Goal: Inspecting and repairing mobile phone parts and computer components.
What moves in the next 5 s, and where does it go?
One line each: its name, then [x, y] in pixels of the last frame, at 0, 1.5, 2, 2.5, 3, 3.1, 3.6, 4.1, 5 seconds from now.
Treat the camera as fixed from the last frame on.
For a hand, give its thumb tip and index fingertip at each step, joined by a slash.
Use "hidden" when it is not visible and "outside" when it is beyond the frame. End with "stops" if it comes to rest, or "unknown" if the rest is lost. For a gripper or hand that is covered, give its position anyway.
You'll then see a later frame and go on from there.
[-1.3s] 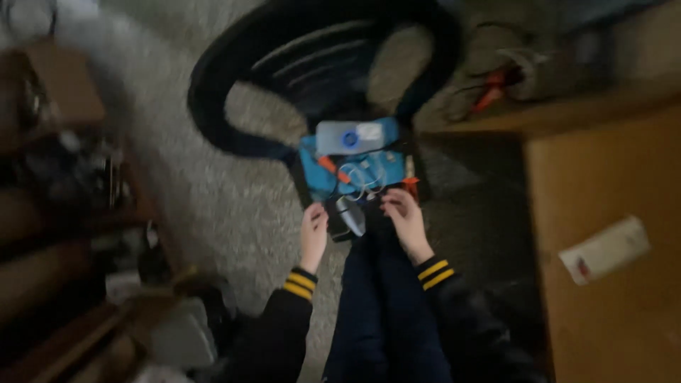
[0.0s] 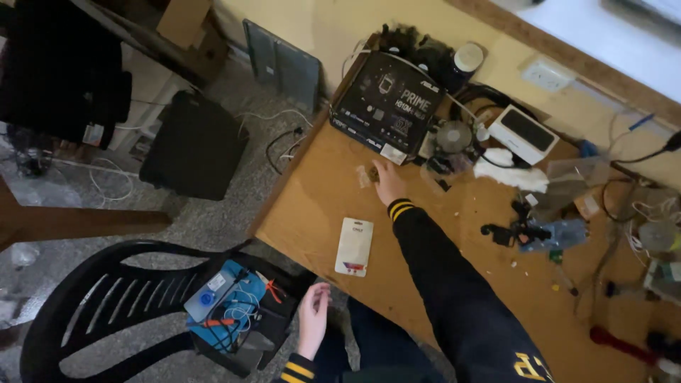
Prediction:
small round gold tin: [373, 173] outside outside outside hidden hidden hidden hidden hidden
clear plastic bag of small dark parts: [442, 172] [442, 172] [442, 172] [442, 172] [442, 172] [442, 172] [447, 168] [436, 165] [412, 233]
right hand: [375, 182]/[374, 161] outside outside outside [493, 260]/[491, 250] [477, 248]/[476, 240] [439, 176]/[452, 176] [439, 172]/[441, 176] [422, 245]/[415, 240]

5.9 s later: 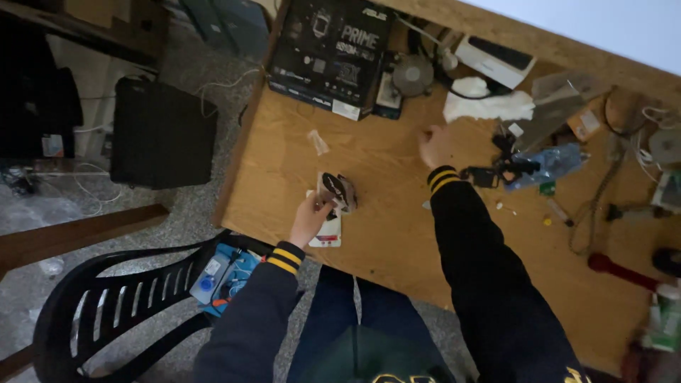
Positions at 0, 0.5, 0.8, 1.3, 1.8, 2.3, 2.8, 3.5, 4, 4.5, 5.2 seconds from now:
clear plastic bag of small dark parts: [337, 191] [341, 192] [343, 196] [343, 197] [349, 195] [364, 212] [392, 250] [416, 247] [449, 234] [527, 273] [525, 301]
left hand: [329, 204]/[328, 198] [334, 204]/[333, 196] [340, 205]/[339, 200] [342, 205]/[340, 196] [341, 205]/[340, 191] [347, 204]/[354, 197] [380, 226]/[384, 219] [396, 232]/[396, 229] [433, 217]/[432, 209] [509, 249]/[509, 240] [516, 264]/[512, 263]
right hand: [421, 139]/[428, 135] [391, 199]/[398, 192] [392, 196]/[395, 192] [352, 196]/[354, 189] [359, 204]/[362, 196] [367, 239]/[361, 221] [407, 260]/[414, 235] [460, 198]/[465, 190] [483, 220]/[474, 211] [520, 274]/[522, 258] [553, 325]/[575, 292]

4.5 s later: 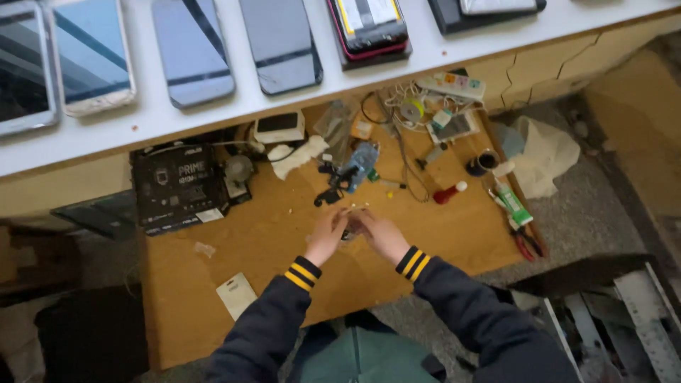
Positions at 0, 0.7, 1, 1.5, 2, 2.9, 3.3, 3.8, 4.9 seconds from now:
clear plastic bag of small dark parts: [351, 226] [359, 244] [358, 242] [353, 238] [345, 251] outside outside outside outside
left hand: [345, 219]/[346, 214] [348, 225]/[352, 226] [342, 238]/[338, 231] [356, 247]/[354, 228] [332, 247]/[329, 231] outside outside outside outside
right hand: [360, 230]/[353, 219] [386, 247]/[376, 217] [376, 241]/[371, 232] [382, 231]/[379, 223] [366, 234]/[356, 225] outside outside outside outside

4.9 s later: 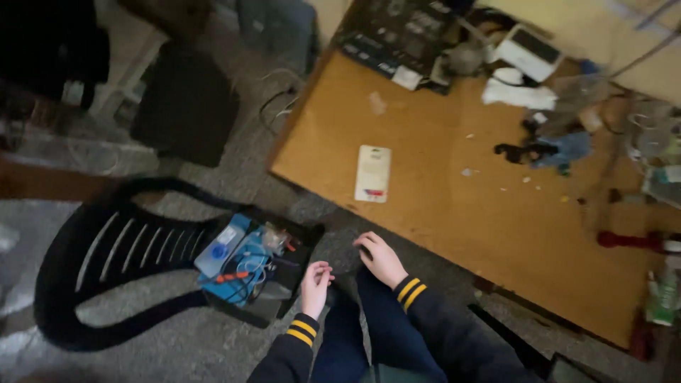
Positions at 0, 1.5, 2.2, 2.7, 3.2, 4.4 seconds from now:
black ASUS Prime motherboard box: [396, 37] [397, 40] [391, 62] [404, 31] [457, 148] [526, 252]
left hand: [328, 269]/[327, 263] [358, 64]/[340, 41] [354, 56]/[344, 56] [350, 48]/[345, 43] [390, 171]/[383, 154] [464, 234]/[453, 210]
right hand: [361, 253]/[356, 245] [415, 76]/[433, 71] [422, 72]/[429, 68] [431, 68]/[440, 66] [477, 203]/[480, 191] [527, 305]/[532, 303]

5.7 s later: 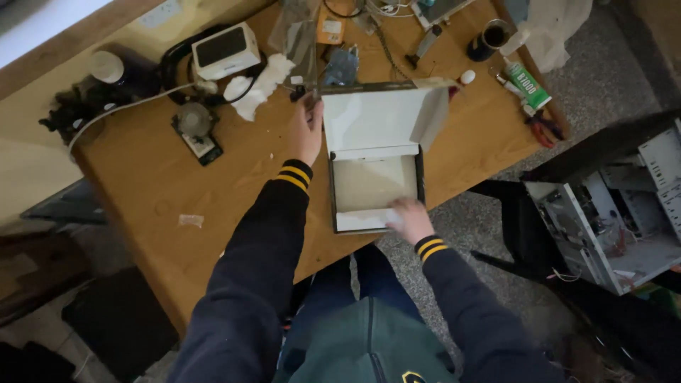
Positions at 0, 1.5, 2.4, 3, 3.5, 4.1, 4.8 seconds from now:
left hand: [321, 105]/[316, 95] [336, 193]/[323, 177] [253, 261]/[248, 247] [179, 263]/[174, 255] [182, 239]/[173, 231] [201, 233]/[194, 224] [199, 234]/[190, 225]
right hand: [389, 219]/[394, 200] [404, 221]/[394, 214] [269, 204]/[258, 195] [132, 176]/[132, 170] [69, 120]/[53, 109] [75, 115]/[61, 110] [71, 114]/[59, 109]

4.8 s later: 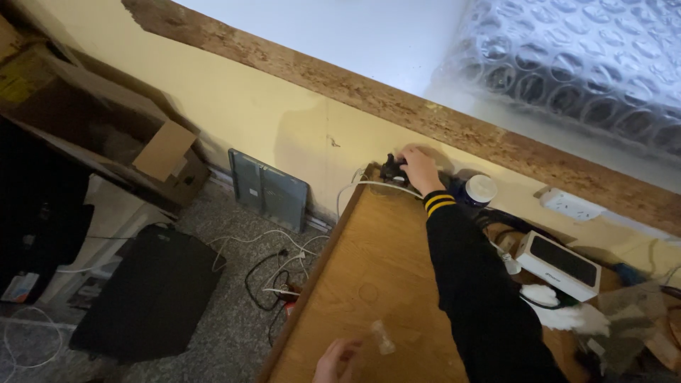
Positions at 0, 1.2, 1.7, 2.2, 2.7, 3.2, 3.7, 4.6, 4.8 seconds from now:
black CPU cooler fan: [397, 171] [413, 210] [455, 358] outside outside outside outside outside outside
left hand: [351, 358]/[358, 341] [348, 351]/[361, 342] outside/[411, 342] outside outside outside outside outside outside
right hand: [401, 169]/[400, 159] [448, 201]/[444, 196] [482, 361]/[480, 333] outside outside outside outside outside outside

